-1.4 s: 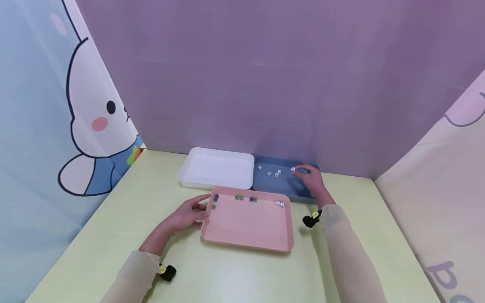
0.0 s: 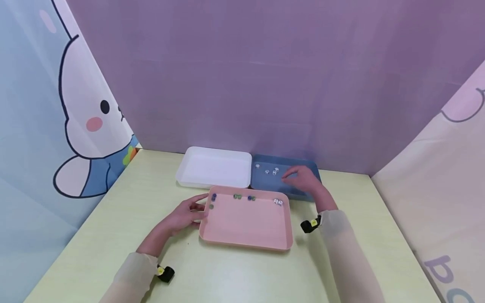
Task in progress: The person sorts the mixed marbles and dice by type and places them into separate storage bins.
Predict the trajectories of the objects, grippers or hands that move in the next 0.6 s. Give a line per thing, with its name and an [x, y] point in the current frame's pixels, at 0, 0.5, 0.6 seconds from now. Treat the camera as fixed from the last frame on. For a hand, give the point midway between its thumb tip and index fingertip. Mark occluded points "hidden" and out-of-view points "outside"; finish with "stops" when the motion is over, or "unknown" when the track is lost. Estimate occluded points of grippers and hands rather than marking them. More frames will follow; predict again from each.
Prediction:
right hand: [281, 180] [276, 193] [275, 195]

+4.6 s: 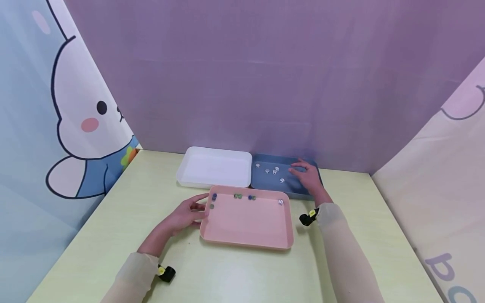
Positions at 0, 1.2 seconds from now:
right hand: [289, 168] [279, 189]

